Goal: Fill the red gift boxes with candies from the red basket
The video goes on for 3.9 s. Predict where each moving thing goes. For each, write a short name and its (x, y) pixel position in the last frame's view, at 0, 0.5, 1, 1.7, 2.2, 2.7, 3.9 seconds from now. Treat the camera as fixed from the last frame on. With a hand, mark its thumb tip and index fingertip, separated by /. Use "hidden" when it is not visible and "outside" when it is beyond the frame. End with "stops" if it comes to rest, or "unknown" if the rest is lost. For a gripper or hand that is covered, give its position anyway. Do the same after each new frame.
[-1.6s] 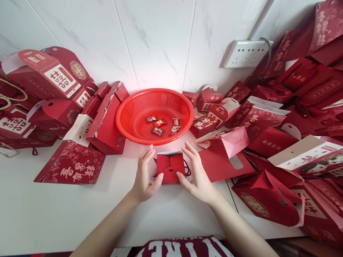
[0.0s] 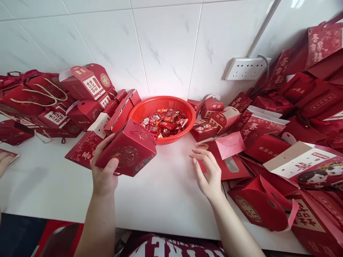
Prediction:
small red box with gold emblem and cord: (128, 150) (30, 136) (53, 113) (72, 95) stops
plain red gift box with oval window: (226, 158) (226, 158) (226, 158) (226, 158) (226, 158) (226, 158) (211, 156)
left hand: (119, 158)/(114, 137) (45, 144)/outside unknown
right hand: (195, 161)/(190, 158) (191, 161)/(187, 158) (189, 161)/(185, 159) (186, 161)/(182, 160) (185, 163)/(181, 162) (200, 141)/(196, 134) (222, 125)/(219, 119)

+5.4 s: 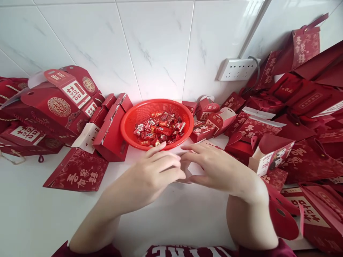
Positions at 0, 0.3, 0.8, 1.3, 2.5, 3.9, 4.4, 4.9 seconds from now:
plain red gift box with oval window: (180, 170) (175, 169) (170, 171) (166, 168) (169, 166) (163, 173) (169, 177) (166, 166)
red and white wrapped candy: hidden hidden hidden hidden (175, 120) hidden (161, 176) (161, 176)
left hand: (171, 175)/(182, 177) (170, 172)/(170, 170) (160, 171)/(163, 166) (160, 165)/(165, 159) (155, 167)/(160, 166) (148, 171)/(149, 185) (147, 176)/(155, 184) (146, 163)/(144, 175)
right hand: (189, 174)/(180, 167) (190, 160)/(186, 166) (186, 158)/(196, 165) (182, 131)/(180, 132) (177, 120)/(177, 108) (172, 167)/(171, 172) (187, 183)/(195, 190) (179, 158)/(192, 166)

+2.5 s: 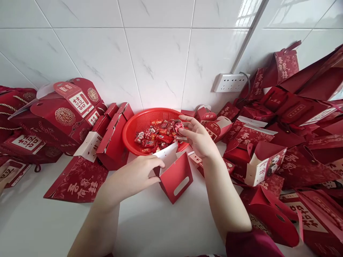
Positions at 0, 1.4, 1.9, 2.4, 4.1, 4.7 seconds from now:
plain red gift box with oval window: (174, 173) (167, 181) (174, 184) (170, 174) (170, 171) (170, 171)
red and white wrapped candy: (178, 128) hidden (166, 183) (166, 183) hidden hidden
left hand: (159, 175)/(164, 174) (152, 179)/(154, 193) (154, 183)/(161, 191) (152, 170)/(149, 183) unknown
right hand: (180, 129)/(179, 118) (176, 174)/(175, 180) (192, 189)/(200, 197) (183, 165)/(195, 173) (202, 149)/(202, 153) (193, 145)/(190, 141)

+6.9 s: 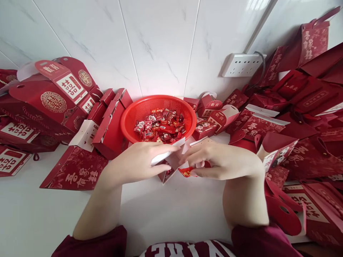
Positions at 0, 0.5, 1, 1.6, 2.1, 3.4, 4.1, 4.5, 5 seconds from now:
plain red gift box with oval window: (171, 163) (176, 178) (170, 164) (166, 167) (163, 164) (164, 163) (172, 172) (175, 178) (170, 171)
red candy with gold lettering: (186, 171) (173, 174) hidden hidden hidden hidden hidden hidden hidden
flat red snack packet: hidden hidden hidden hidden hidden hidden (203, 144) (186, 167) (167, 169)
left hand: (169, 166)/(179, 153) (174, 187)/(182, 169) (156, 150)/(173, 157) (154, 154)/(169, 160) (152, 152)/(165, 157) (153, 153)/(164, 158) (166, 182)/(179, 173) (168, 186)/(176, 175) (165, 181)/(182, 162)
right hand: (193, 171)/(189, 178) (187, 167)/(189, 171) (190, 128)/(190, 134) (162, 113)/(164, 111) unknown

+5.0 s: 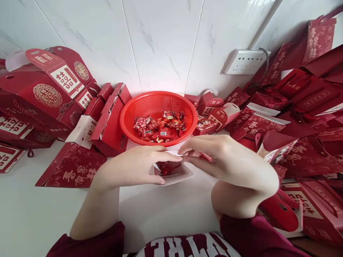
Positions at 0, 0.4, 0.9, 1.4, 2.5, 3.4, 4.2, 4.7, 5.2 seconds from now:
plain red gift box with oval window: (171, 170) (168, 168) (173, 173) (176, 173) (172, 170) (172, 163) (173, 166) (165, 173) (100, 173)
left hand: (166, 180)/(184, 161) (160, 160)/(178, 150) (168, 157)/(181, 156) (174, 186)/(187, 170) (163, 174)/(175, 140) (171, 147)/(156, 162) (172, 159)/(162, 169) (151, 172)/(152, 169) (86, 182)/(85, 180)
right hand: (189, 156)/(182, 160) (196, 143)/(189, 144) (204, 142)/(196, 141) (168, 138)/(171, 141) (186, 163)/(178, 149) (186, 151)/(187, 156) (185, 154)/(186, 164) (179, 159)/(173, 161) (187, 158)/(180, 155)

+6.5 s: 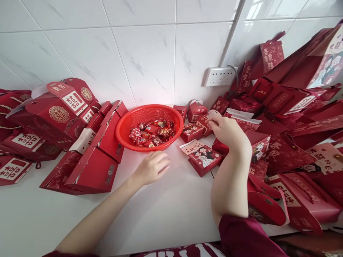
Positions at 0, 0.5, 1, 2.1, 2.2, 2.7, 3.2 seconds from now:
small red gift box with cartoon couple: (203, 157) (194, 158) (195, 158) (170, 160) (167, 162) (168, 174) (164, 173)
left hand: (168, 166)/(171, 165) (179, 176)/(184, 166) (179, 176)/(184, 166) (163, 168)/(168, 165) (162, 173)/(164, 170) (153, 178)/(159, 181) (142, 171)/(148, 178)
right hand: (212, 122)/(207, 124) (182, 143)/(183, 141) (185, 143)/(188, 142) (173, 151)/(169, 160) (173, 150)/(170, 155) (170, 158)/(169, 153) (180, 155)/(175, 154)

